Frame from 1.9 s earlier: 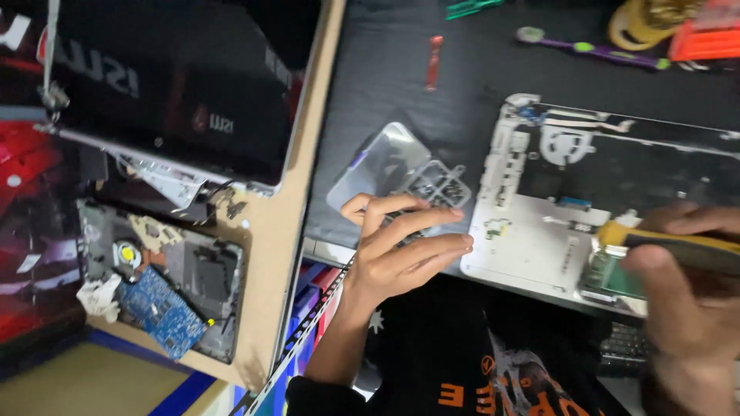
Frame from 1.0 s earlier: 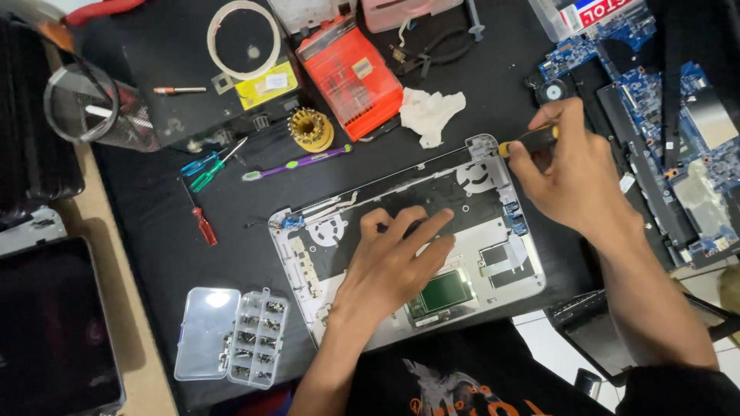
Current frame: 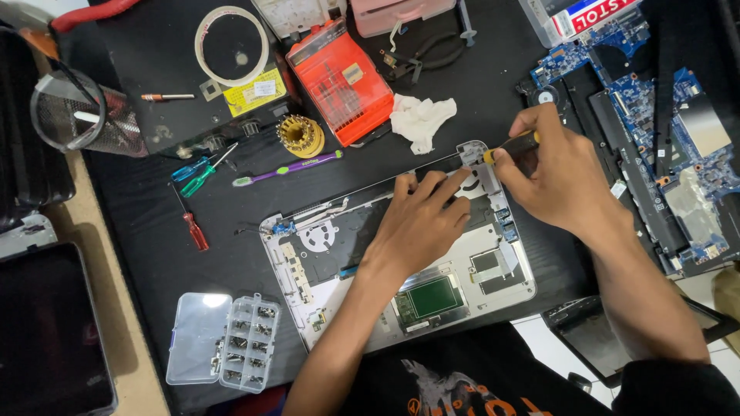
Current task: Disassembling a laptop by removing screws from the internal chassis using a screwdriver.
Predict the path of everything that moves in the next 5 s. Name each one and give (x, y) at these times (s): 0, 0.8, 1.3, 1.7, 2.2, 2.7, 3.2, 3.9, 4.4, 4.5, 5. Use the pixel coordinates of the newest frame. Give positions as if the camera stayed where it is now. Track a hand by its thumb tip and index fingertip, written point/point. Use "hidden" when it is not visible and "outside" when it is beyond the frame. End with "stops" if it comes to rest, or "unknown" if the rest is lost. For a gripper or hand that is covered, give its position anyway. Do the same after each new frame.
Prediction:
right hand: (499, 156)/(519, 137) (470, 157)/(505, 158) (502, 159)/(495, 165) (486, 164)/(515, 143) (524, 161)/(481, 167) (499, 164)/(505, 156) (523, 161)/(472, 162) (502, 150)/(504, 154) (511, 145)/(477, 154) (519, 152)/(480, 150) (493, 156)/(499, 153)

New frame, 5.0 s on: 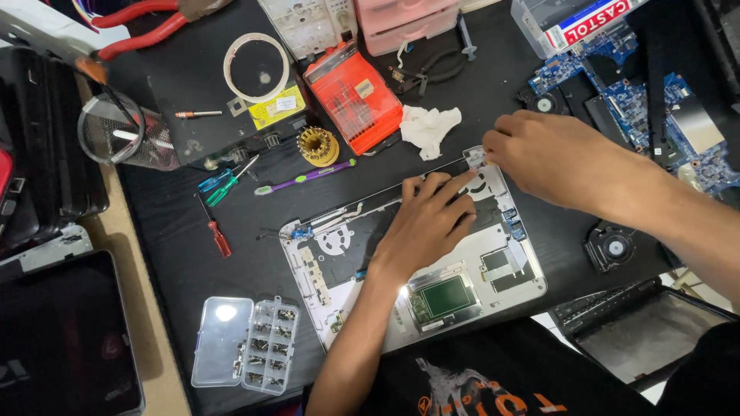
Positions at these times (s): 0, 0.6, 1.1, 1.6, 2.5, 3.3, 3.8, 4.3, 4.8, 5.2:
yellow and black screwdriver: hidden hidden (511, 148) (514, 168) (511, 170) (507, 176) (514, 166) (518, 154) (504, 156) (504, 155)
left hand: (471, 213)/(465, 214) (472, 212)/(465, 214) (467, 191)/(467, 188) (458, 186)/(458, 182) (455, 186)/(456, 178) (452, 187)/(453, 179) (451, 185)/(455, 176) (464, 196)/(468, 172) stops
right hand: (497, 158)/(502, 155) (517, 159)/(494, 155) (514, 164)/(499, 154) (513, 183)/(503, 168) (510, 185)/(499, 173) (513, 192)/(493, 176) (503, 171)/(502, 155) (519, 168)/(509, 149) (507, 170)/(495, 149) (506, 167)/(495, 150)

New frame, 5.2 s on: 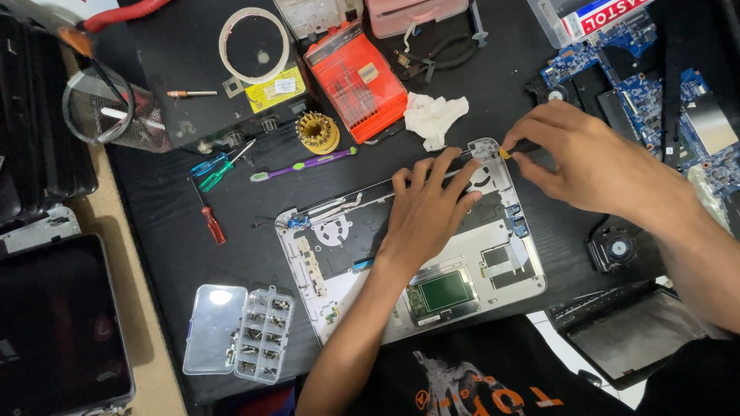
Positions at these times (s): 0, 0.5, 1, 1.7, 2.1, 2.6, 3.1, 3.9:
yellow and black screwdriver: (516, 149) (507, 154) (505, 149) (503, 141) (496, 151) hidden hidden hidden
right hand: (518, 162)/(506, 144) (510, 166)/(496, 158) (522, 157)/(484, 165) (485, 151)/(499, 144) (497, 168)/(520, 151) (532, 157)/(498, 147) (552, 162)/(495, 157) (506, 154)/(510, 145)

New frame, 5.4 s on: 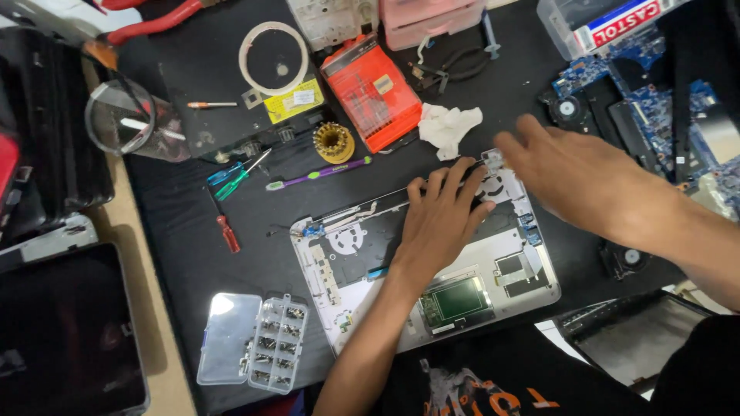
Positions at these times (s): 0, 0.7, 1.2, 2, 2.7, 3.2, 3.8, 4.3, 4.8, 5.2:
yellow and black screwdriver: hidden hidden hidden hidden (533, 182) (552, 184) (562, 183) (598, 181) (585, 185) (586, 191)
left hand: (491, 203)/(481, 169) (491, 204)/(481, 171) (492, 203)/(482, 170) (494, 203)/(484, 171) (494, 206)/(487, 172) (490, 205)/(487, 172) (494, 206)/(488, 175) (511, 182)/(508, 174) (517, 177)/(514, 182) (517, 177)/(512, 180)
right hand: (566, 171)/(516, 162) (546, 178)/(509, 165) (552, 177)/(510, 156) (538, 160)/(532, 179) (535, 182)/(531, 174) (535, 184)/(531, 176) (546, 187)/(545, 170) (585, 185)/(585, 168) (570, 185)/(569, 174) (571, 191)/(574, 179)

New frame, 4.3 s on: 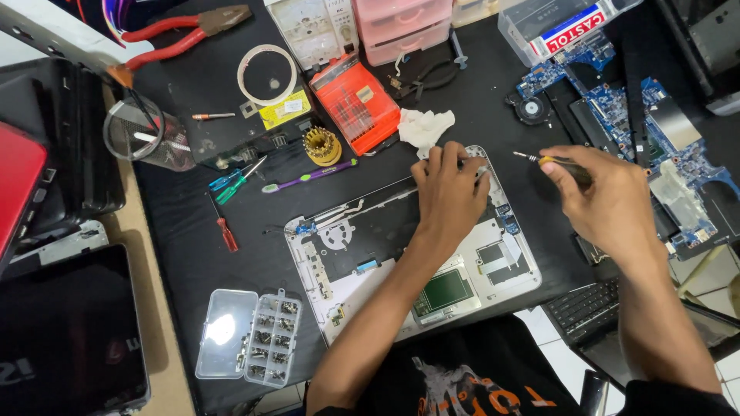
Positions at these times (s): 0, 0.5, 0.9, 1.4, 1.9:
yellow and black screwdriver: (557, 164) (548, 170) (549, 174) (494, 220) (401, 299)
left hand: (484, 174)/(481, 167) (489, 168)/(486, 173) (490, 169)/(486, 172) (423, 221)/(421, 224) (256, 394)/(253, 394)
right hand: (546, 168)/(545, 154) (534, 170)/(534, 162) (536, 176)/(537, 165) (480, 216)/(488, 206) (394, 301)/(399, 288)

